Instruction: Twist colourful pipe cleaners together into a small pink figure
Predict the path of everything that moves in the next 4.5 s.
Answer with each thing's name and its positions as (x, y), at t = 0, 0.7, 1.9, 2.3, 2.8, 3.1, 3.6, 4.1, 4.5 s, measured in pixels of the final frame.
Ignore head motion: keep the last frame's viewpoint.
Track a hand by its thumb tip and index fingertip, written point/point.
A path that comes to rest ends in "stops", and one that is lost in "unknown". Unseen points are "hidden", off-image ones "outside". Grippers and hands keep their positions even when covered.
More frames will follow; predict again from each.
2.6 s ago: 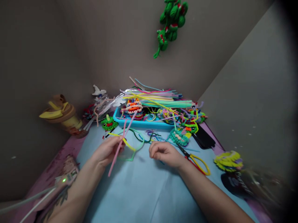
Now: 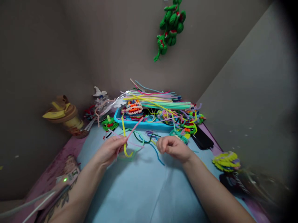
pink, yellow and lilac pipe cleaner figure: (125, 141) (149, 142) (134, 147) (138, 150) (149, 145) (143, 149) (135, 146) (137, 147) (146, 145)
left hand: (130, 139)/(127, 147) (134, 145)/(133, 144) (135, 144)/(134, 148) (138, 149)/(136, 153) (141, 150)/(139, 146) (143, 150)/(142, 153) (137, 145)/(135, 150) unknown
right hand: (166, 150)/(164, 152) (152, 144)/(149, 146) (158, 154)/(158, 153) (158, 152)/(152, 150) (151, 146)/(147, 148) (147, 151)/(143, 152) (152, 154)/(153, 156) (155, 151)/(150, 149) (149, 146)/(147, 148)

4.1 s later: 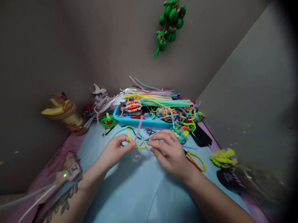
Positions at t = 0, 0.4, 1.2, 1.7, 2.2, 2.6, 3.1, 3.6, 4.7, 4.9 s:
pink, yellow and lilac pipe cleaner figure: (136, 142) (145, 141) (137, 144) (123, 131) (141, 146) (143, 142) (131, 139) (133, 138) (141, 146) (142, 149)
right hand: (153, 147)/(148, 145) (148, 143)/(146, 144) (143, 152)/(143, 156) (166, 145)/(161, 148) (144, 149)/(142, 152) (147, 143)/(145, 147) (147, 149)/(147, 153) (153, 141)/(150, 141) (146, 149)/(144, 149) (147, 148)/(145, 150)

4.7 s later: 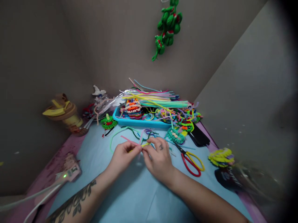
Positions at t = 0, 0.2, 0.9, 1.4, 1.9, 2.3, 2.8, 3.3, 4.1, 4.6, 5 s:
pink, yellow and lilac pipe cleaner figure: (141, 146) (141, 149) (143, 150) (142, 152) (141, 141) (140, 142) (138, 146) (138, 148) (135, 143) (142, 158) (139, 149)
left hand: (142, 148)/(140, 150) (142, 149)/(141, 154) (140, 143)/(138, 149) (139, 143)/(138, 148) (136, 141)/(136, 146) (133, 140)/(134, 143) (139, 145)/(136, 144) (139, 148)/(133, 144) (136, 142)/(129, 140) (144, 157)/(138, 152) (141, 148)/(134, 146)
right hand: (145, 149)/(144, 149) (147, 148)/(145, 150) (142, 150)/(144, 153) (142, 151)/(144, 155) (150, 136)/(146, 142) (147, 146)/(146, 148) (147, 146)/(144, 148) (148, 147)/(144, 149) (160, 133)/(156, 133) (152, 141)/(149, 145) (156, 140)/(150, 136)

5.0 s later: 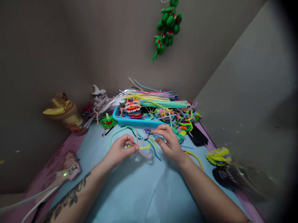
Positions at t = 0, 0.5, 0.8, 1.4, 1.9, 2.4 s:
pink, yellow and lilac pipe cleaner figure: (139, 148) (138, 144) (139, 142) (143, 144) (145, 143) (146, 137)
left hand: (140, 147)/(133, 145) (138, 143)/(130, 141) (139, 144)/(133, 144) (133, 141)/(135, 141) (137, 145)/(136, 147) (130, 139)/(130, 139)
right hand: (155, 139)/(149, 136) (150, 140)/(147, 142) (143, 145)/(141, 144) (144, 143)/(144, 145) (145, 142)/(147, 146) (147, 138)/(144, 141)

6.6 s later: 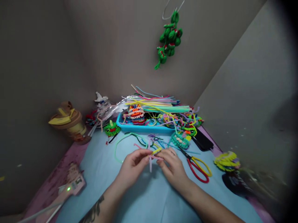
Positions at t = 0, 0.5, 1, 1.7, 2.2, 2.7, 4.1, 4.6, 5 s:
pink, yellow and lilac pipe cleaner figure: (151, 155) (161, 148) (144, 158) stops
light green pipe cleaner: (129, 136) (129, 135) (125, 131) (137, 140) (135, 147) (135, 146) (136, 148) stops
left hand: (151, 158)/(152, 153) (133, 164)/(134, 165) (118, 141)/(117, 142) (133, 150)/(134, 151) (135, 151)/(136, 155) (133, 149)/(134, 153) (134, 153)/(134, 157) (135, 152)/(136, 155) (132, 151)/(133, 154)
right hand: (158, 160)/(153, 159) (167, 153)/(161, 154) (159, 151)/(155, 149) (139, 145)/(135, 146) (139, 148)/(137, 152) (140, 146)/(134, 145) (141, 144)/(140, 149) (139, 149)/(140, 154) (140, 154)/(142, 156)

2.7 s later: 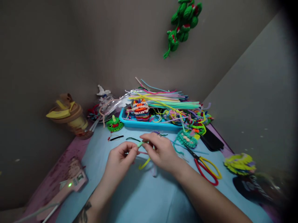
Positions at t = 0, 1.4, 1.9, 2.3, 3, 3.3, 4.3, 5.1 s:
right hand: (145, 144)/(139, 143) (147, 142)/(145, 147) (144, 148)/(146, 153) (146, 153)/(148, 155) (142, 148)/(144, 154) (139, 148)/(142, 154) (139, 146)/(142, 153) (143, 144)/(139, 146)

